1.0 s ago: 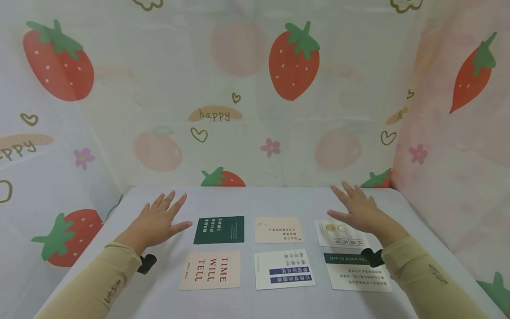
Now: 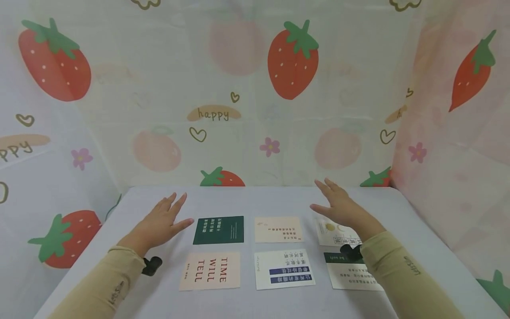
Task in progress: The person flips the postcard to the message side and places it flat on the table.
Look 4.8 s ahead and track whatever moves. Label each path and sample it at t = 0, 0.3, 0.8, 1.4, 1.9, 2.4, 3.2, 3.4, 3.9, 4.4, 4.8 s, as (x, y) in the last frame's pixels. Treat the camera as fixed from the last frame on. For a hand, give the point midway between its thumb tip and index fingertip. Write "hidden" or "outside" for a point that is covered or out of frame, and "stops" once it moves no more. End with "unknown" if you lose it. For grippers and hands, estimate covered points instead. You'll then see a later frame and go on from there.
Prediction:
right hand: (306, 191) (299, 193) (283, 199) (270, 200) (262, 204) (250, 211) (244, 218) stops

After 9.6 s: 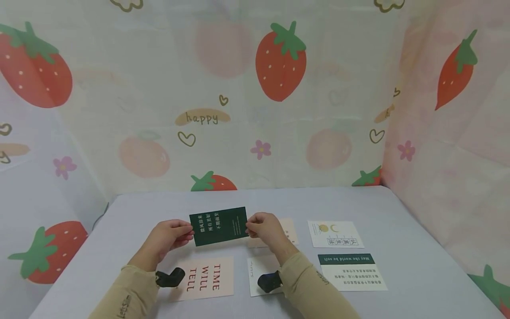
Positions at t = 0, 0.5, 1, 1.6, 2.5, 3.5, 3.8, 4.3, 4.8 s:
right hand: (244, 220) (244, 220) (243, 222) (243, 222) (242, 220) (238, 225) (238, 225) (238, 228) (235, 233)

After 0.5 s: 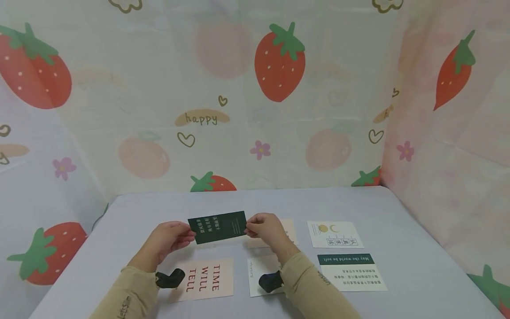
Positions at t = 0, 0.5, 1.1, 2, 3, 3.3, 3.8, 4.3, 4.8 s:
dark green postcard with white back: (218, 227) (218, 230) (217, 231) (216, 227) (214, 226) (213, 226) (213, 229) (211, 233) (210, 236)
left hand: (193, 221) (194, 223) (194, 224) (192, 222) (190, 222) (191, 224) (189, 226) (187, 229) (185, 232)
right hand: (244, 221) (242, 222) (242, 222) (242, 220) (238, 225) (238, 225) (238, 229) (235, 233) (233, 238)

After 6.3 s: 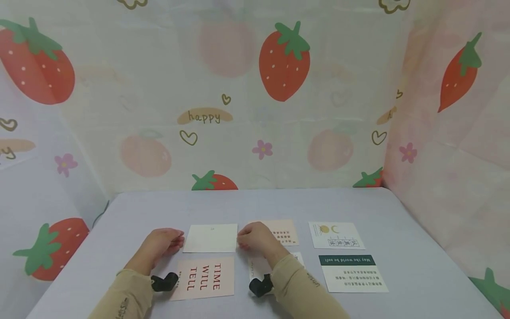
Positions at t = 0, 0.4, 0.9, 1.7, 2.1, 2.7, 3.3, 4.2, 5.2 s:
left hand: (183, 229) (189, 223) (197, 219) (219, 217) (228, 218) (238, 224) stops
right hand: (236, 233) (242, 226) (257, 220) (279, 216) (288, 218) (292, 222) (291, 222) (292, 220) (291, 224)

